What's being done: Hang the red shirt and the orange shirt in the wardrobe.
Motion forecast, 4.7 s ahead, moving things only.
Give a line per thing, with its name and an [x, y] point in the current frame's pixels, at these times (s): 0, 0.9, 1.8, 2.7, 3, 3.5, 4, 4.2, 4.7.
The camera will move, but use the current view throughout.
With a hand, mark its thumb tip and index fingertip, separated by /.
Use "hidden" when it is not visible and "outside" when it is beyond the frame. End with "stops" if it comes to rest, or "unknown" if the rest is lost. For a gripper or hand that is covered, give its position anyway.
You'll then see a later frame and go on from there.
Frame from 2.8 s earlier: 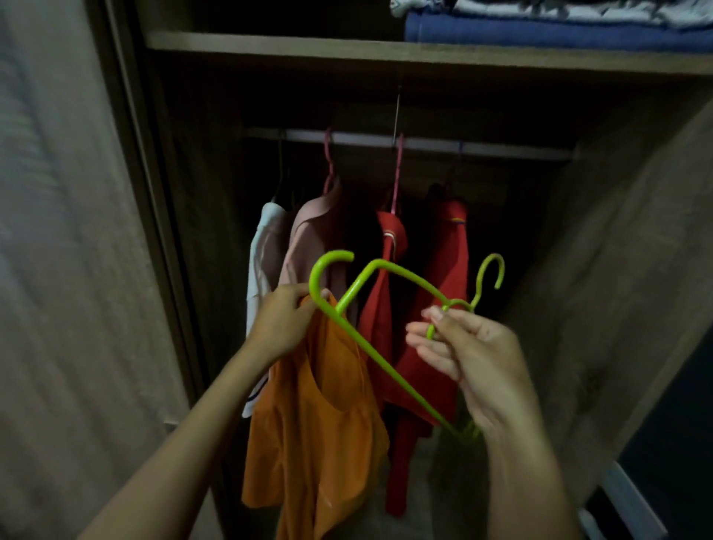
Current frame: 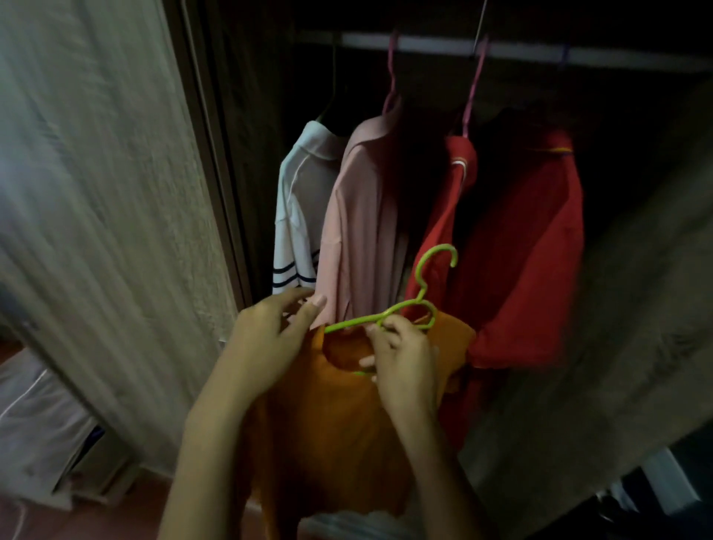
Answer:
lime green plastic hanger: [410, 310] [467, 291] [566, 316] [649, 216] [602, 287] [612, 282] [656, 129] [660, 59] [604, 102]
orange shirt: [340, 429] [387, 428] [520, 416] [614, 351] [564, 389] [576, 416] [574, 324] [568, 285] [536, 297]
red polo shirt with yellow collar trim: [524, 262] [524, 262] [551, 255] [490, 233] [490, 241] [474, 260] [470, 259] [474, 256] [477, 270]
left hand: [320, 298]/[320, 284] [388, 348]/[393, 364] [627, 194]/[616, 178] [429, 212]/[452, 200] [414, 233]/[411, 235] [401, 240]/[399, 236] [459, 212]/[472, 151] [453, 215]/[464, 153] [497, 202]/[518, 145]
right hand: [369, 321]/[366, 326] [391, 302]/[440, 293] [590, 412]/[580, 343] [701, 289]/[663, 239] [651, 344]/[607, 316] [641, 333]/[607, 319] [660, 196]/[644, 170] [657, 125]/[654, 95] [597, 156]/[590, 143]

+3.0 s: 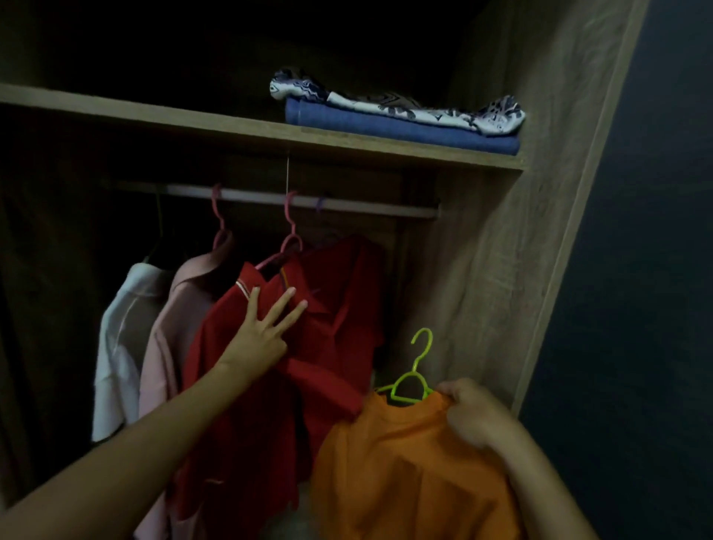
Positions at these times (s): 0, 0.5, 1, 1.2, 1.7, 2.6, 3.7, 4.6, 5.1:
lime green plastic hanger: [411, 376] [414, 374] [405, 265] [396, 222] [379, 241] hidden hidden hidden hidden
orange shirt: [414, 473] [427, 499] [403, 412] [392, 378] [377, 391] [381, 378] [381, 378] [381, 378] hidden
red polo shirt with yellow collar trim: [329, 351] [320, 369] [312, 373] [316, 369] [320, 383] [314, 366] [314, 366] hidden hidden
wooden sliding wardrobe door: outside outside outside outside outside outside outside [149, 428] [328, 413]
left hand: [260, 355]/[257, 358] [248, 365]/[246, 361] [295, 333]/[296, 281] [291, 335]/[290, 282] [322, 321]/[328, 276] [180, 357]/[151, 305] outside [326, 380]/[321, 331] [441, 378]/[439, 331]
right hand: [449, 417]/[421, 399] [439, 412]/[419, 404] [419, 309]/[408, 289] [406, 261]/[401, 241] [385, 277]/[380, 266] [284, 404]/[311, 362] outside [304, 482]/[327, 446] [395, 471]/[429, 439]

